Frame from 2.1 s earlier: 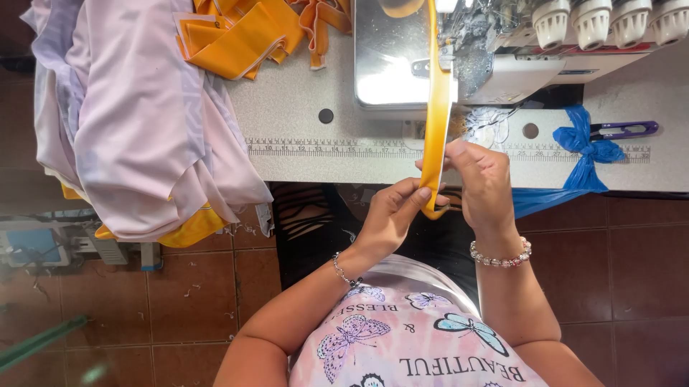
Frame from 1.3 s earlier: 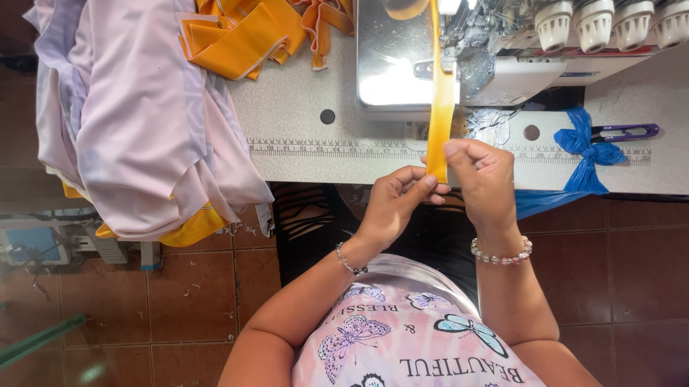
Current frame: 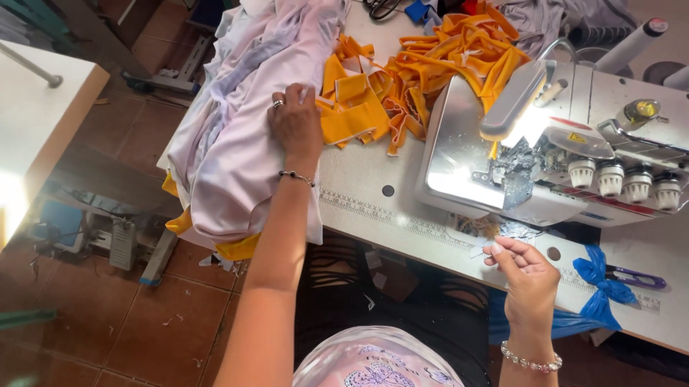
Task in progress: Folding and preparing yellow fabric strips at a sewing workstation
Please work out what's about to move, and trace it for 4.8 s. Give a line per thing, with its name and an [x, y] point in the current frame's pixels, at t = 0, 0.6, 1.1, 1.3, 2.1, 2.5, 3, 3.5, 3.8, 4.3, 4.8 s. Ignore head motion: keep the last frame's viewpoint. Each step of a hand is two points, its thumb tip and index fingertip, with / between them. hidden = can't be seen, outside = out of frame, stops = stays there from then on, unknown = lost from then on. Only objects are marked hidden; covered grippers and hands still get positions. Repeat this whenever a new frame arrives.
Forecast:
yellow fabric strip: hidden [414, 236] [442, 244] [449, 250] [462, 253] [455, 261] [475, 244] [483, 232] [487, 226] [493, 226] [485, 226]
left hand: [318, 111]/[313, 91] [424, 241]/[417, 218] [433, 219]/[427, 202] [439, 219]/[444, 210] [459, 247]/[460, 240] [462, 242]/[463, 226] [487, 214]/[488, 182] [501, 194]/[516, 167] [502, 182]/[507, 163] [505, 193]/[503, 173] [480, 272]/[466, 259]
right hand: [494, 247]/[498, 239] [445, 236]/[445, 206] [467, 249]/[465, 245] [477, 247]/[475, 243] [448, 272]/[449, 267] [440, 268]/[447, 260] [460, 255]/[464, 253] [467, 244]/[470, 245] [472, 239]/[473, 241] [482, 234]/[483, 231] [482, 228]/[486, 228]

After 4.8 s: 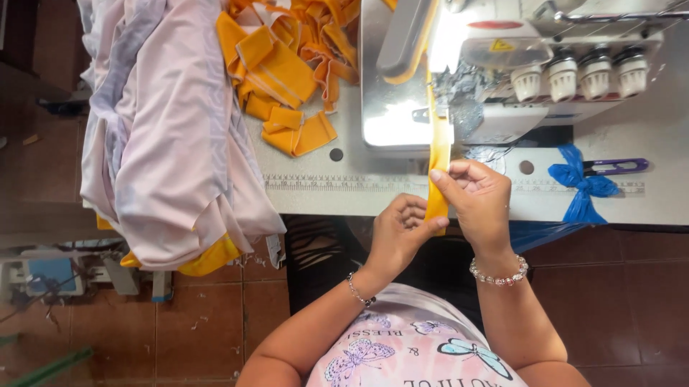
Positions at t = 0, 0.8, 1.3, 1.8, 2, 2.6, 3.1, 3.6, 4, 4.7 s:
left hand: [444, 219]/[429, 206] [439, 221]/[448, 222] [438, 218]/[438, 217] [442, 225]/[447, 224] [441, 222]/[451, 222] [445, 215]/[452, 215] [436, 215]/[444, 217] [444, 218]/[449, 217] [435, 216]/[443, 213] [439, 219]/[434, 207]
right hand: [436, 171]/[441, 168] [424, 198]/[426, 197] [426, 181]/[426, 180] [426, 197]/[428, 197] [424, 194]/[427, 195] [427, 186]/[431, 187] [422, 195]/[423, 198] [425, 190]/[429, 191] [448, 173]/[430, 184] [425, 189]/[427, 186]

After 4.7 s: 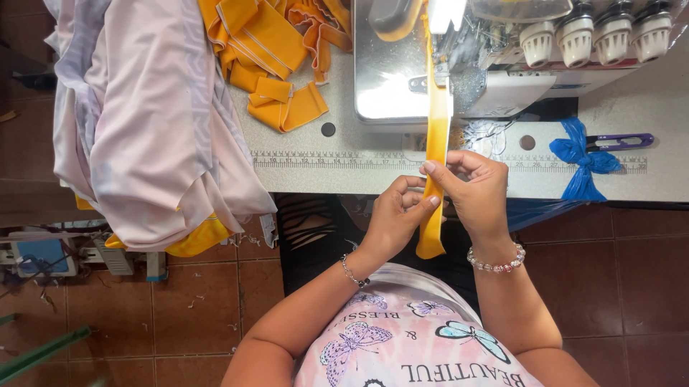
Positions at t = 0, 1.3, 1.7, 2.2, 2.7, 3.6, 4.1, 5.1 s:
yellow fabric strip: [437, 145] [434, 134] [408, 98] [317, 43] stops
yellow fabric strip: [286, 104] [286, 104] [286, 104] [281, 101] [380, 195] [407, 191] [412, 188] [439, 153]
left hand: [437, 198]/[432, 186] [443, 204]/[445, 205] [453, 187]/[453, 139] [298, 98]/[304, 95] [372, 180]/[373, 198] [396, 192]/[403, 175] [410, 174]/[407, 157] [451, 110]/[444, 103]
right hand: [423, 166]/[426, 163] [437, 166]/[435, 176] [436, 147]/[435, 150] [441, 172]/[440, 163] [392, 187]/[382, 170] [419, 199]/[420, 193] [404, 198]/[406, 197] [444, 144]/[439, 142]

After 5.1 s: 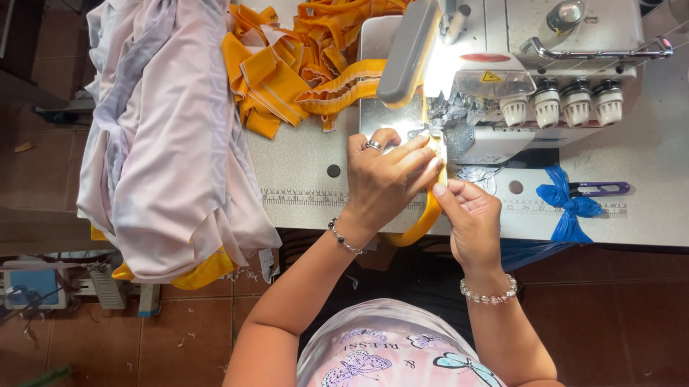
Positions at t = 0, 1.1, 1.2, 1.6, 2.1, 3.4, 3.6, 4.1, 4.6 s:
left hand: [441, 158]/[435, 152] [424, 251]/[433, 249] [426, 247]/[436, 247] [428, 232]/[438, 233] [417, 230]/[428, 229] [427, 234]/[433, 235] [429, 237]/[436, 238] [431, 231]/[432, 225] [430, 235]/[433, 234]
right hand: [437, 186]/[432, 184] [411, 229]/[411, 225] [412, 224]/[412, 222] [419, 209]/[420, 209] [443, 190]/[423, 197] [435, 197]/[419, 204] [413, 212]/[415, 212] [414, 203]/[416, 202] [428, 198]/[422, 202]

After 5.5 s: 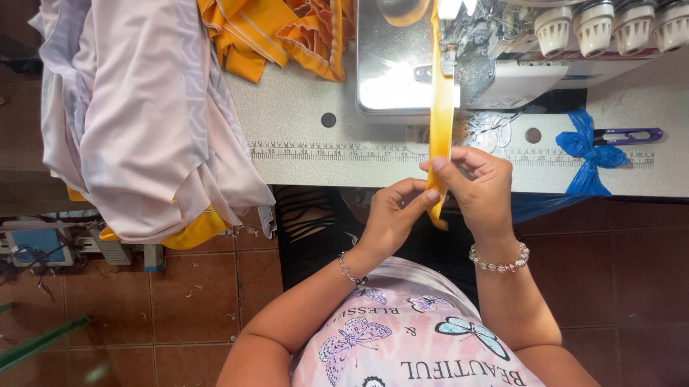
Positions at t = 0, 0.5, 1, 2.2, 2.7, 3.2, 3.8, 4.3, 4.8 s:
yellow fabric strip: [440, 134] [442, 131] [445, 120] hidden hidden hidden hidden hidden hidden
yellow fabric strip: hidden hidden hidden [358, 137] [409, 191] [415, 201] [413, 178] [425, 168] [444, 159]
left hand: [438, 190]/[440, 189] [443, 191]/[442, 188] [445, 188]/[436, 154] [307, 103]/[325, 116] [413, 224]/[414, 187] [404, 214]/[399, 205] [429, 172]/[421, 155] [430, 148]/[428, 140] [443, 126]/[444, 117]
right hand: [427, 160]/[427, 157] [425, 157]/[428, 156] [432, 161]/[440, 149] [424, 182]/[399, 149] [417, 194]/[411, 192] [426, 191]/[441, 198] [410, 189]/[411, 191] [411, 189]/[415, 183] [433, 164]/[426, 173]

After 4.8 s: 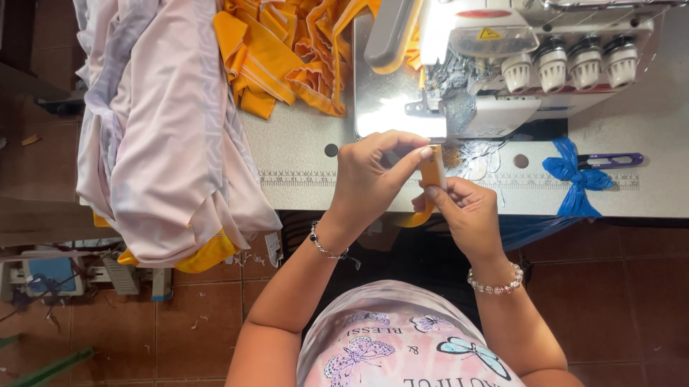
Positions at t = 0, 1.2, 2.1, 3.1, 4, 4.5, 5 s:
yellow fabric strip: [431, 181] [436, 168] [434, 155] [430, 172] [431, 162] stops
left hand: [426, 151]/[426, 143] [433, 136]/[429, 131] [403, 190]/[402, 159] [434, 233]/[446, 239] [434, 223]/[444, 226] stops
right hand: [422, 185]/[418, 194] [435, 184]/[423, 186] [428, 178]/[424, 172] [416, 193]/[418, 187] [414, 185]/[413, 184] [426, 174]/[417, 180] [413, 189]/[417, 187]

